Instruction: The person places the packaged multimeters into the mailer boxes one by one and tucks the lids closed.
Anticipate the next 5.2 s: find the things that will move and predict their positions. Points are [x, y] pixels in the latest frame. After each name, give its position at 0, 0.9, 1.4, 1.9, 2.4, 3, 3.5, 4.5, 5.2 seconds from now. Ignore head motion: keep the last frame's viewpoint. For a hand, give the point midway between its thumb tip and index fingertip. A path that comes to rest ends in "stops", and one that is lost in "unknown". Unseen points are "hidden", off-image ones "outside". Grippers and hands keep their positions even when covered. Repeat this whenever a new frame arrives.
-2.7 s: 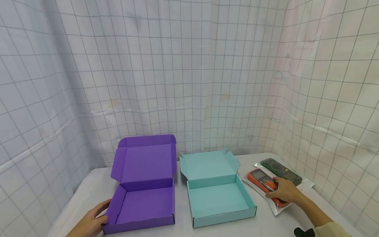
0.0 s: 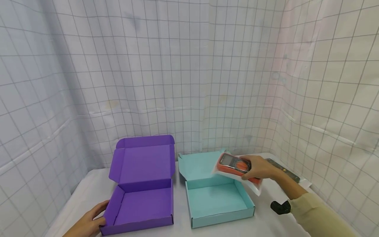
orange multimeter in clear bag: [239, 170] [220, 170] [210, 172] [199, 177] [189, 180] [183, 182] [165, 186] [142, 193] [144, 199]
right hand: [234, 168] [214, 169] [204, 171] [193, 176] [184, 179] [178, 181] [161, 185] [138, 191] [140, 196]

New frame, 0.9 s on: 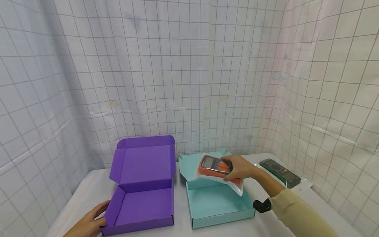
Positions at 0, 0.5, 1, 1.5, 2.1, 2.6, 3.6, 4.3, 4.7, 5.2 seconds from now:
orange multimeter in clear bag: [220, 170] [210, 172] [199, 177] [189, 180] [183, 183] [166, 186] [143, 193] [144, 199] [145, 202] [145, 203]
right hand: [215, 169] [205, 172] [194, 177] [185, 180] [179, 181] [162, 185] [139, 191] [140, 197] [141, 199] [140, 200]

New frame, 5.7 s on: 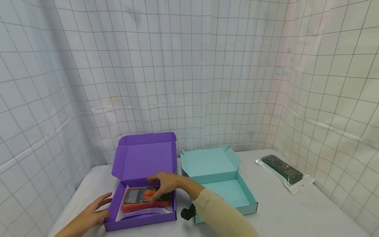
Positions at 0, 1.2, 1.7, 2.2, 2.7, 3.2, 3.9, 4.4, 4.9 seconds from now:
left hand: [106, 201] [106, 155] [107, 158] [118, 161] [117, 162] [116, 165] [114, 168] [114, 171] [113, 179]
right hand: [143, 189] [163, 151] [170, 148] [165, 152] [164, 154] [163, 157] [162, 162] [162, 166] [163, 175]

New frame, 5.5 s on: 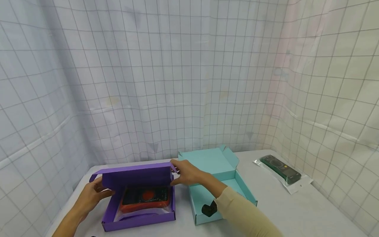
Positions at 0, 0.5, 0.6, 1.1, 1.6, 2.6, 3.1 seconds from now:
purple mailer box: [141, 196] [140, 197] [140, 197] [140, 200] [140, 200] [141, 203] [141, 204]
left hand: [110, 184] [95, 177] [94, 176] [98, 184] [100, 190] [103, 200] [104, 202]
right hand: [162, 177] [164, 168] [164, 166] [162, 177] [163, 185] [164, 197] [165, 199]

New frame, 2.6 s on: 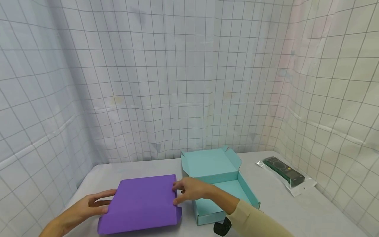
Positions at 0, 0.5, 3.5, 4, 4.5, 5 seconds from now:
right hand: [167, 196] [167, 198] [155, 204] [155, 204] [157, 198] [166, 194]

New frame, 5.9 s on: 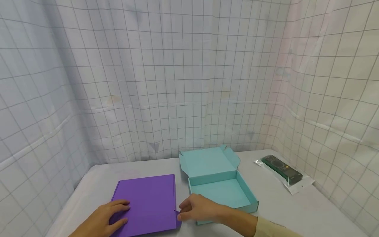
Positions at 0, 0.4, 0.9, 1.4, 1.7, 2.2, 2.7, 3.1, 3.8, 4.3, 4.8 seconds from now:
left hand: [124, 213] [123, 213] [124, 213] [124, 213] [124, 213] [124, 213] [124, 213] [120, 214] [110, 219] stops
right hand: [173, 214] [170, 219] [168, 221] [167, 221] [167, 223] [167, 223] [168, 216] [166, 204] [161, 212] stops

